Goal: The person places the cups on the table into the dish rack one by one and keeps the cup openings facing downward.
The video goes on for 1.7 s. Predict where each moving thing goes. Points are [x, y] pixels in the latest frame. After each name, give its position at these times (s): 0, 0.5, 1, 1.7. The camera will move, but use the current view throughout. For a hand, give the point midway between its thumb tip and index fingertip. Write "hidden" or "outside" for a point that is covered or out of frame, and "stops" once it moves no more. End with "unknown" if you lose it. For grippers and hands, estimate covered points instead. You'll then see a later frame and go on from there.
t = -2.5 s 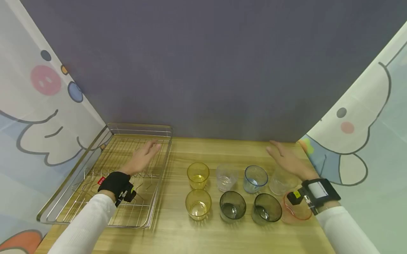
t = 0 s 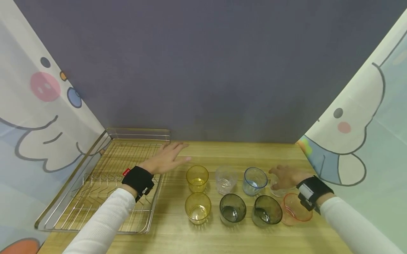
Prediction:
left hand: [188, 152] [184, 152] [180, 147] [170, 138]
right hand: [274, 185] [278, 186] [280, 185] [283, 183]

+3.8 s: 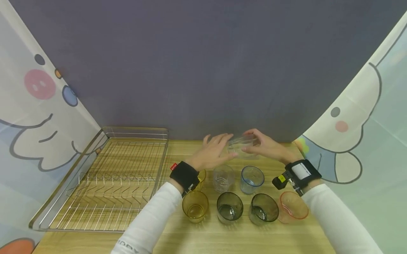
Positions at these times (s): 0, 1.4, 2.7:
clear glass cup: [240, 144] [226, 152] [203, 147]
left hand: [236, 145] [220, 142] [195, 136]
right hand: [244, 142] [228, 143] [250, 129]

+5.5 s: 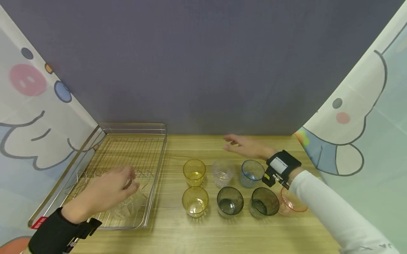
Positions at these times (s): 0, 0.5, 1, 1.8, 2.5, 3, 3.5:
clear glass cup: [129, 200] [131, 207] stops
left hand: [132, 186] [137, 196] [139, 200] [139, 202] [142, 191] [147, 177] [159, 153]
right hand: [223, 144] [210, 153] [204, 155] [201, 157] [210, 149] [220, 140] [225, 134]

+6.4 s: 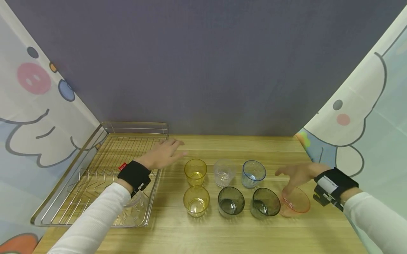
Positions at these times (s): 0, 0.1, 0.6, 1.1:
right hand: [283, 189] [283, 191] [284, 200] [282, 206]

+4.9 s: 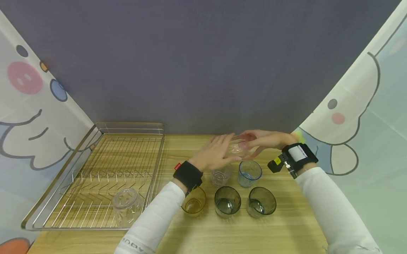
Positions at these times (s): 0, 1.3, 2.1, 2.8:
pink glass cup: hidden [223, 147] [217, 148] [203, 143]

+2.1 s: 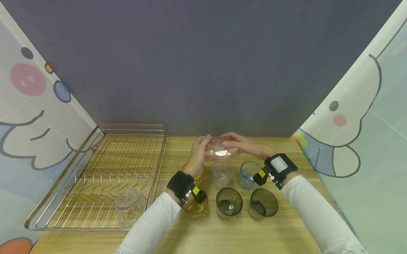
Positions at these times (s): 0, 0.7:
pink glass cup: [218, 149] [204, 144]
left hand: [211, 139] [198, 132]
right hand: [221, 142] [236, 131]

